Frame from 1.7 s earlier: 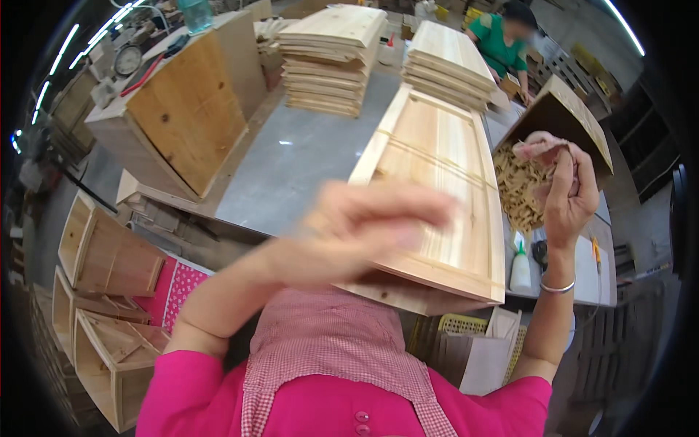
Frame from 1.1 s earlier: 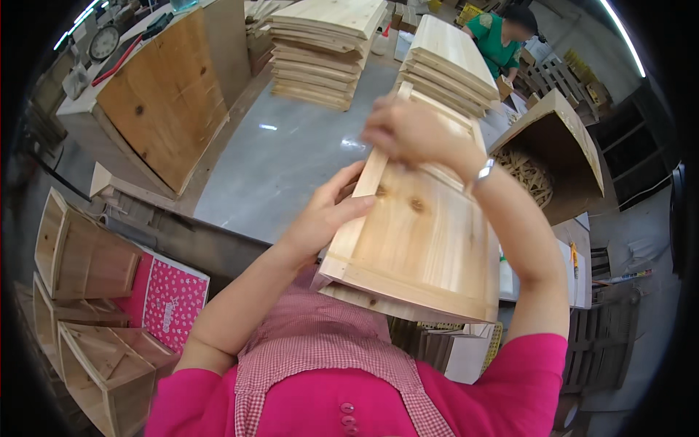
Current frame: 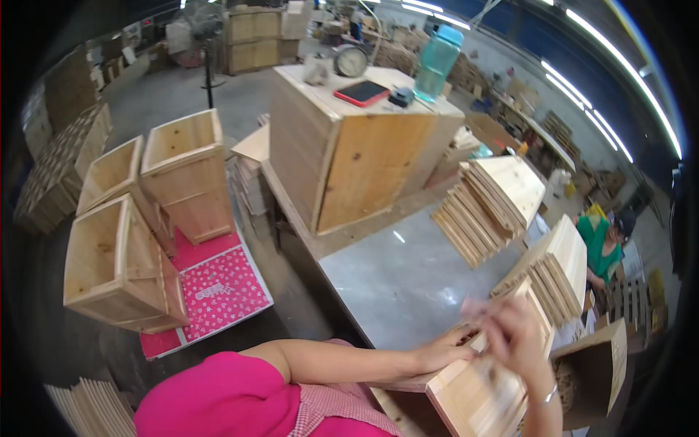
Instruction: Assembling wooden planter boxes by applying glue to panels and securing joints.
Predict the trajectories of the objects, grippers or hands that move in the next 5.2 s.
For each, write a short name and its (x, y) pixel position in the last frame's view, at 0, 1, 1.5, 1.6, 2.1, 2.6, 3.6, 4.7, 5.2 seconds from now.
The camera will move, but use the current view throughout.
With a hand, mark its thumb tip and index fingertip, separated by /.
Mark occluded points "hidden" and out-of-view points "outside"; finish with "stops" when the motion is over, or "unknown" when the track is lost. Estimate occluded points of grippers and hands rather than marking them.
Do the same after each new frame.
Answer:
left hand: (479, 350)/(485, 326) (479, 341)/(490, 325) (472, 340)/(481, 324) (475, 344)/(484, 331) (482, 342)/(495, 328) (481, 335)/(492, 326) (513, 309)/(506, 294) stops
right hand: (485, 324)/(483, 313) (528, 410)/(527, 409) outside/(528, 432) (450, 419)/(480, 410) (437, 385)/(461, 393) (436, 376)/(460, 386) (553, 374)/(558, 369) (545, 349)/(547, 354) (544, 349)/(546, 354)

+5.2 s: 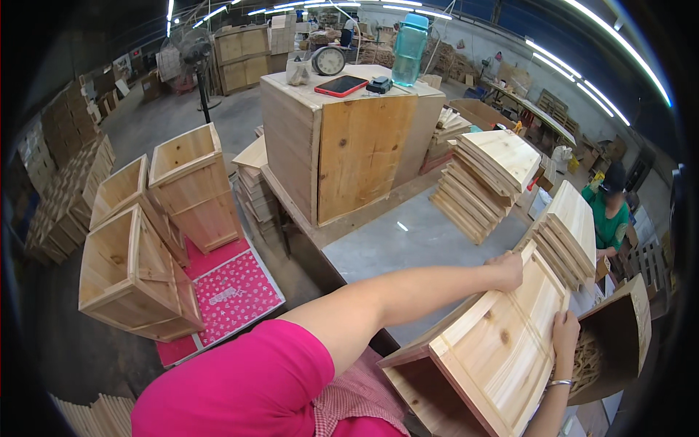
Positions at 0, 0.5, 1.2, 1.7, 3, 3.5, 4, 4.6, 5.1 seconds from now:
left hand: (516, 274)/(513, 264) (515, 273)/(511, 263) (514, 273)/(511, 264) (515, 273)/(510, 264) (177, 276)/(80, 213) unknown

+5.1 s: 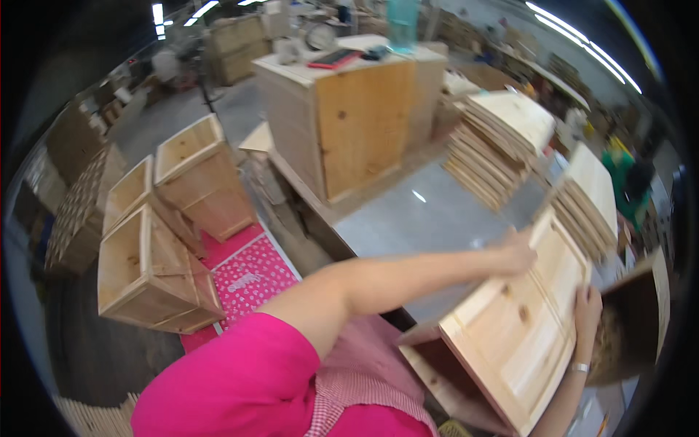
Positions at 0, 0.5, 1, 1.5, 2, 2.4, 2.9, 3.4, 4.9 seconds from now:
tapered wooden planter box: (508, 322) (505, 315) (506, 310) (541, 295) (531, 253) (535, 256) (517, 228) (515, 217) (531, 261)
pink rag: hidden hidden hidden hidden (537, 383) (537, 383) (531, 340) (545, 279) (534, 357)
left hand: (526, 252)/(523, 254) (521, 250)/(520, 239) (529, 239)/(506, 231) (574, 165)/(547, 164) (502, 214)/(490, 204) (479, 218)/(464, 220) (460, 222)/(448, 213) (452, 214)/(446, 210) (651, 298)/(638, 299)
right hand: (581, 288)/(586, 286) (578, 276)/(579, 283) (566, 292)/(565, 309) (634, 273)/(635, 278) (554, 295)/(585, 291) (539, 317)/(572, 309) (511, 345)/(519, 329) (534, 287)/(537, 274) (530, 292)/(514, 302)

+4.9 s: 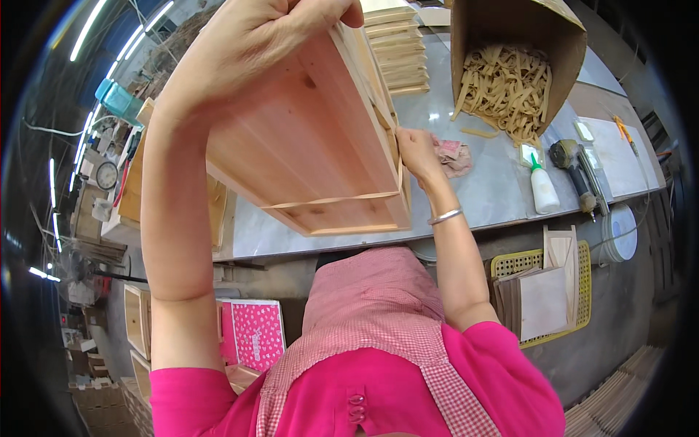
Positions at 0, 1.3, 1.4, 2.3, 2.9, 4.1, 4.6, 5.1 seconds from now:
tapered wooden planter box: (311, 131) (255, 147) (253, 145) (318, 124) (298, 152) (250, 146) (201, 178) (176, 102)
left hand: outside/(390, 12) (173, 99)/(157, 97) (176, 101)/(158, 99) (293, 117)/(303, 130) (276, 160)/(281, 188) (158, 106)/(151, 104) (169, 100)/(164, 115) (141, 123)/(161, 116)
right hand: (398, 126)/(398, 147) outside outside outside outside outside unknown

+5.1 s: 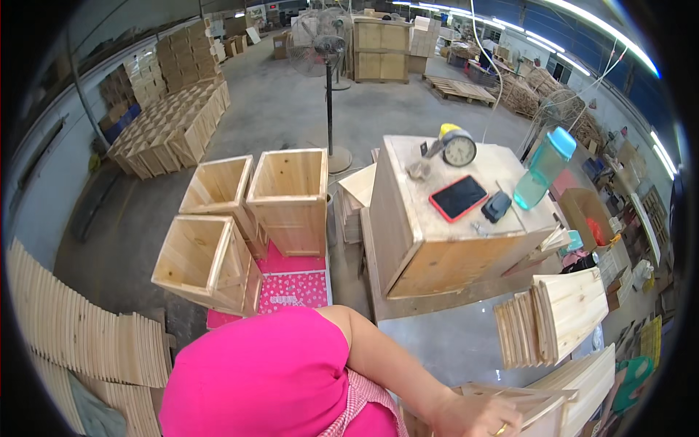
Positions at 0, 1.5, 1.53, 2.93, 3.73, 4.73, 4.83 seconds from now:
tapered wooden planter box: (513, 415) outside outside outside outside outside outside
left hand: outside (573, 367)/(565, 378) (577, 365)/(568, 378) (562, 377)/(559, 386) (576, 385)/(565, 389) (570, 374)/(559, 384) (571, 373)/(560, 383)

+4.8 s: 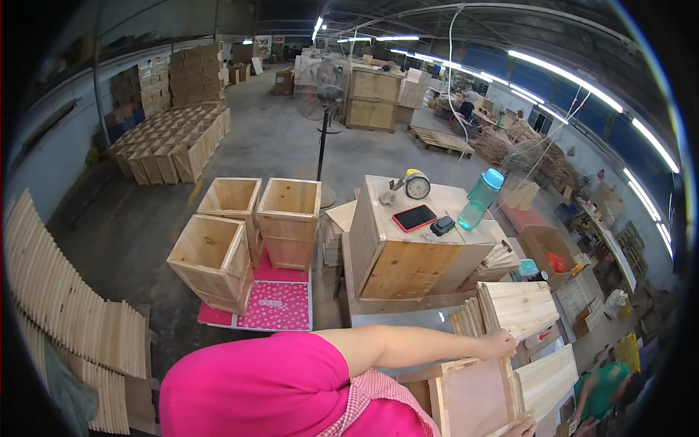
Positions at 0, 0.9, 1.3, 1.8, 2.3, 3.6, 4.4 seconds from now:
tapered wooden planter box: (470, 401) (441, 360) stops
tan rubber band: hidden (531, 406) (512, 418) (505, 418) (485, 416) (491, 416) (485, 412)
left hand: (515, 344)/(508, 356) (518, 412)/(522, 403) (512, 408)/(502, 409) (490, 405)/(481, 404) (465, 415)/(463, 406) (480, 395)/(475, 393) (459, 401)/(463, 396)
right hand: (529, 418)/(526, 415) (527, 411)/(537, 401) (506, 430)/(507, 427) (499, 429)/(505, 425) (488, 422)/(489, 429) (487, 415)/(487, 414) (491, 420)/(492, 419)

